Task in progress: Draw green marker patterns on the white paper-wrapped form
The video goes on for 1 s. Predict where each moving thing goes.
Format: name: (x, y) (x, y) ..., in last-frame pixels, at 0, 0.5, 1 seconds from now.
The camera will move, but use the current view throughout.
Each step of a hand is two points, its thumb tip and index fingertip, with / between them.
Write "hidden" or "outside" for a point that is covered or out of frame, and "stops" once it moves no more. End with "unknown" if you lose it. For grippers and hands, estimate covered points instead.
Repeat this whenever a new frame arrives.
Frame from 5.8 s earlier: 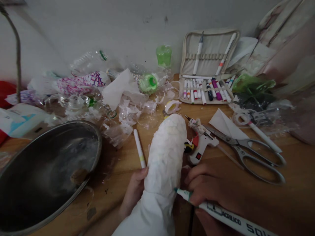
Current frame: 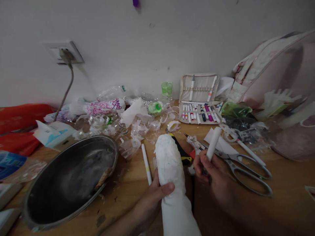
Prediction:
green-tipped white marker: (211, 149) (224, 162) (237, 195)
left hand: (175, 185)/(170, 163) (174, 184)/(172, 169) (172, 184)/(177, 172)
right hand: (200, 153)/(200, 167) (213, 168)/(212, 181) (211, 175)/(213, 194)

